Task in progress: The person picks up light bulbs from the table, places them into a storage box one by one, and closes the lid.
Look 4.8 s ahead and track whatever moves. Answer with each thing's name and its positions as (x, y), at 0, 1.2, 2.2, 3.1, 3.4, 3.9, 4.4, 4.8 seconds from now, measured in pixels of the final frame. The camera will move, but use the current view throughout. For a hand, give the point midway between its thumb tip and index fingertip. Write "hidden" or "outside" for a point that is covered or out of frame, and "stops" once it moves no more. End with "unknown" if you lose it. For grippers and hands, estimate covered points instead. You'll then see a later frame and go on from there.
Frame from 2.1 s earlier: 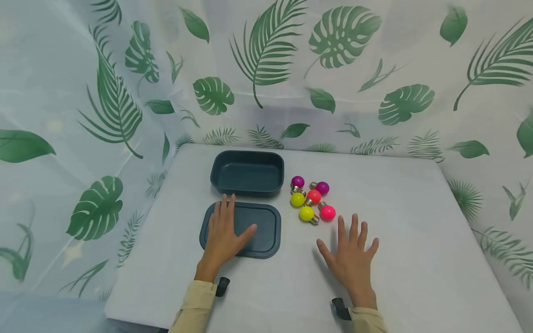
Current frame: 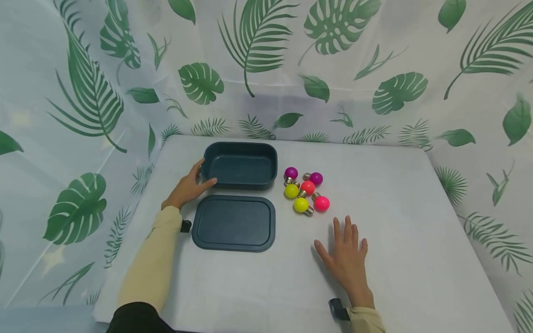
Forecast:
pink light bulb: (321, 203) (321, 203) (321, 202) (326, 201) (327, 196) (316, 182) (284, 165) (258, 156)
right hand: (334, 232) (337, 196) (328, 199) (333, 199) (334, 195) (321, 181) (290, 164) (264, 155)

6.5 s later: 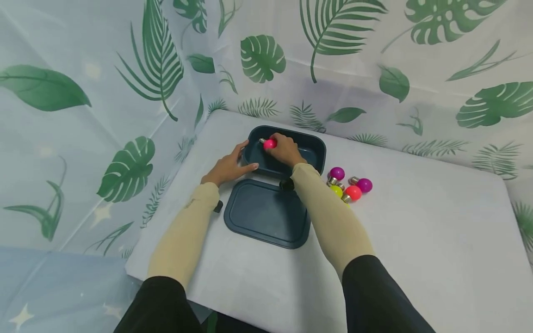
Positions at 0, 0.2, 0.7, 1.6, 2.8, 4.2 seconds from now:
right hand: (277, 144) (275, 144) (274, 146) (279, 139) (346, 169) (368, 191)

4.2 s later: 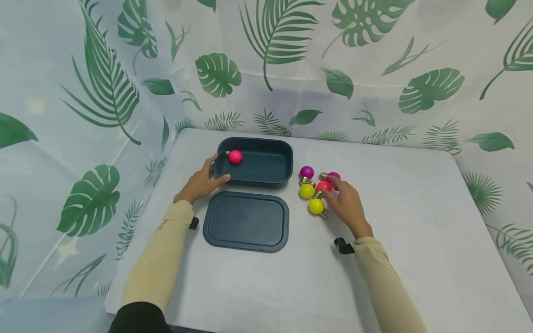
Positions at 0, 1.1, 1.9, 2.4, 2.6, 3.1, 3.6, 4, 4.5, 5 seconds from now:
coral red light bulb: (323, 189) (325, 188) (320, 176) (291, 161) (276, 156) (248, 156) (237, 151) (237, 157) (233, 162) (231, 167)
right hand: (333, 184) (333, 185) (327, 172) (299, 157) (284, 154) (254, 152) (243, 148) (244, 154) (242, 160) (241, 165)

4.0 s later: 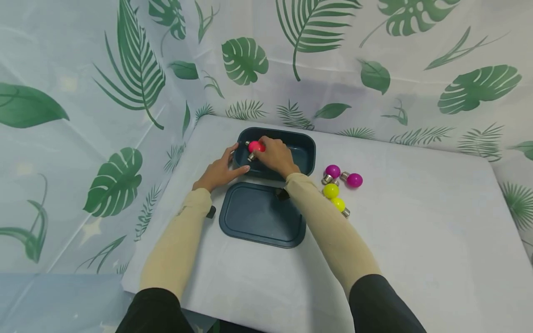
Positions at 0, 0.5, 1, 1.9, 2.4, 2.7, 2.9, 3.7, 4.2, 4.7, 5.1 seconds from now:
coral red light bulb: (258, 149) (254, 155) (251, 159) (251, 160) (252, 163) stops
right hand: (266, 147) (263, 153) (262, 158) (262, 160) (263, 154) (270, 150) (284, 148) (331, 146) (348, 151) (367, 167) (371, 176)

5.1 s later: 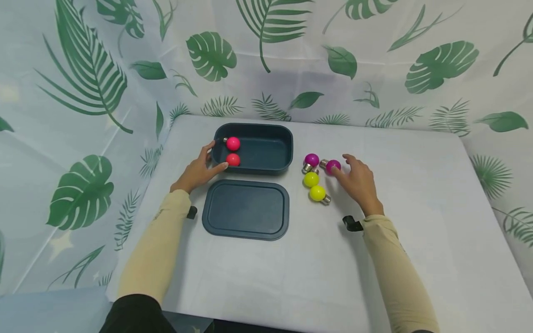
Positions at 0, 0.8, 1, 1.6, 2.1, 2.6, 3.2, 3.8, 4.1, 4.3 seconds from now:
purple light bulb: (331, 167) (331, 167) (331, 167) (331, 166) (336, 160) (333, 151) (304, 138) (271, 137) (262, 137) (258, 139)
right hand: (347, 162) (341, 166) (341, 166) (342, 166) (347, 160) (344, 150) (314, 138) (281, 136) (272, 137) (268, 138)

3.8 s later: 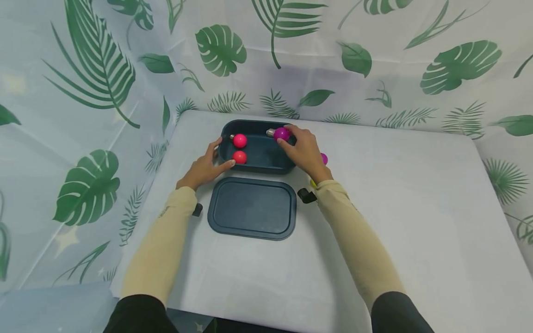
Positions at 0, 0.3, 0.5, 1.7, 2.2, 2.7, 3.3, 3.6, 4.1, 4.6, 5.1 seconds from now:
purple light bulb: (281, 135) (271, 135) (266, 137) (263, 139) stops
right hand: (290, 134) (280, 135) (276, 136) (273, 140) (272, 140) (272, 139) (279, 126) (295, 120) (320, 127) (334, 141) (334, 152)

